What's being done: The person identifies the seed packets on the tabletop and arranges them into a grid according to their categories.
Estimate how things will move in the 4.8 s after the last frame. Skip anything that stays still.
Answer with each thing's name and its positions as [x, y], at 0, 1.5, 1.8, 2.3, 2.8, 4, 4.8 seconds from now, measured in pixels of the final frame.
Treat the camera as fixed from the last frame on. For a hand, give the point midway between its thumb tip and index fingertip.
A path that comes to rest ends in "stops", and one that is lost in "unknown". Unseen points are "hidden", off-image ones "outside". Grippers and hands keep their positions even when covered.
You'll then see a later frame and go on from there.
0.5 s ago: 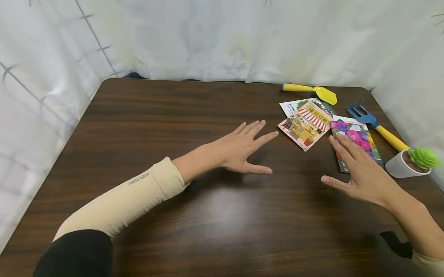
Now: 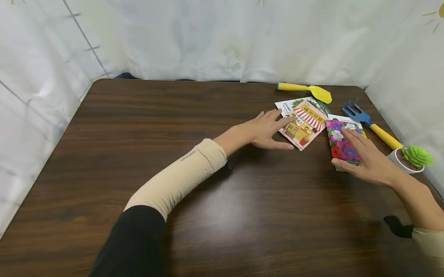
pink seed packet with striped shop illustration: [302, 125] hidden [303, 126] [292, 133] [278, 135] [218, 139] [186, 154]

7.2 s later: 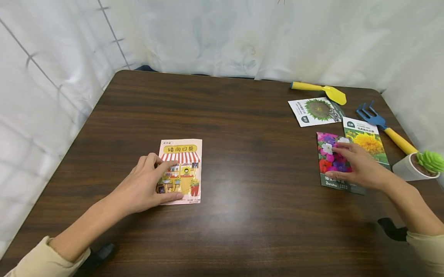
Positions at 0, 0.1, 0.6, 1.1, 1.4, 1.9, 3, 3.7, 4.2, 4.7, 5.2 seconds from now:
pink seed packet with striped shop illustration: [179, 171] [179, 171] [179, 170] [183, 171] [186, 172] stops
purple and pink petunia seed packet: [339, 162] [337, 163] [321, 166] [307, 170] [298, 172] [288, 175] [274, 176] stops
left hand: [171, 181] [171, 181] [171, 181] [174, 182] [177, 183] [181, 184] stops
right hand: [326, 163] [323, 165] [306, 168] [292, 172] [284, 175] [273, 178] [257, 179] [258, 179] [261, 179] [265, 176] [266, 175]

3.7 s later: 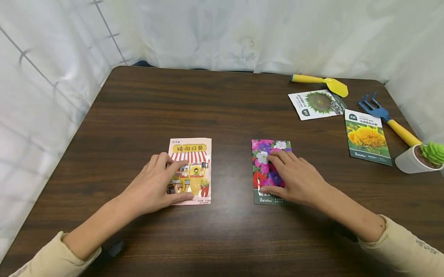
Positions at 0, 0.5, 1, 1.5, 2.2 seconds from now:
right hand: [258, 174] [262, 174] [265, 172] [267, 170] [298, 129]

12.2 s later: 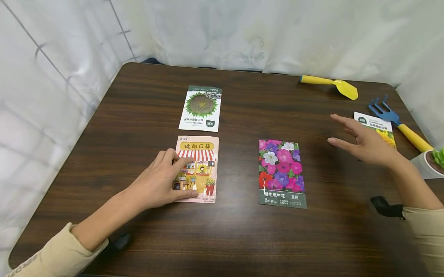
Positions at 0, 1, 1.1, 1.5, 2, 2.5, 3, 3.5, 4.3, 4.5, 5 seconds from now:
yellow marigold seed packet: [376, 139] [377, 140] [377, 140] [377, 141] [376, 141] [365, 139] [347, 133] [327, 124] [300, 115] [295, 113] [282, 111]
right hand: [327, 128] [367, 133] [367, 135] [367, 142] [363, 142] [352, 141] [334, 134] [314, 126] [286, 116] [279, 114] [266, 112]

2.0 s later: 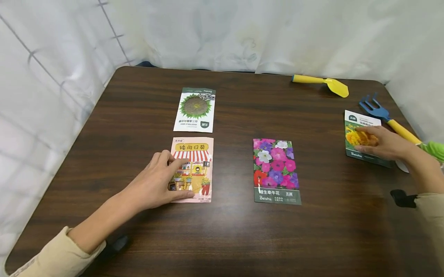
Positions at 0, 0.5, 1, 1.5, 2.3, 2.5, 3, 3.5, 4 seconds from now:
yellow marigold seed packet: [366, 137] [355, 135] [338, 130] [318, 122] [292, 113] [286, 112] [274, 110] [269, 109] [269, 110]
right hand: [354, 139] [344, 137] [326, 131] [306, 124] [279, 115] [273, 114] [260, 112] [256, 111] [255, 109]

